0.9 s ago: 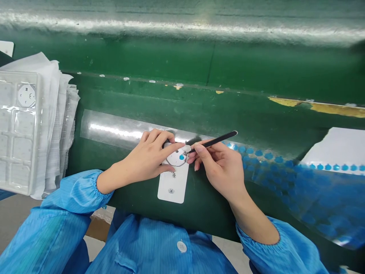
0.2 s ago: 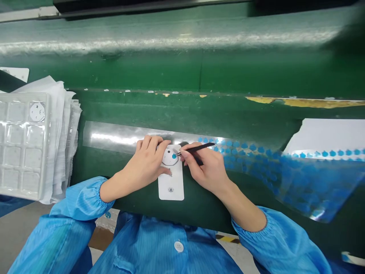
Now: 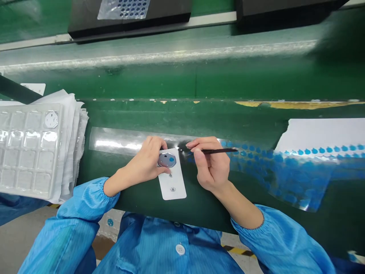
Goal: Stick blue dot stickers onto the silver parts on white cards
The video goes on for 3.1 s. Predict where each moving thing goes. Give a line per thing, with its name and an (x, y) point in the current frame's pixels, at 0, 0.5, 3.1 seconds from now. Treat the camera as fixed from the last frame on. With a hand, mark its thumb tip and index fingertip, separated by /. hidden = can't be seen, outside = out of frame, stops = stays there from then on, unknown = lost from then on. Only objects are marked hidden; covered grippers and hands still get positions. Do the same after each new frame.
white card with round silver part: (172, 175) (181, 172) (221, 61)
black tweezers: (212, 151) (189, 149) hidden
left hand: (171, 172)/(165, 152) (181, 166)/(173, 148) (177, 160)/(171, 162)
right hand: (197, 151)/(191, 153) (176, 155)/(177, 160) unknown

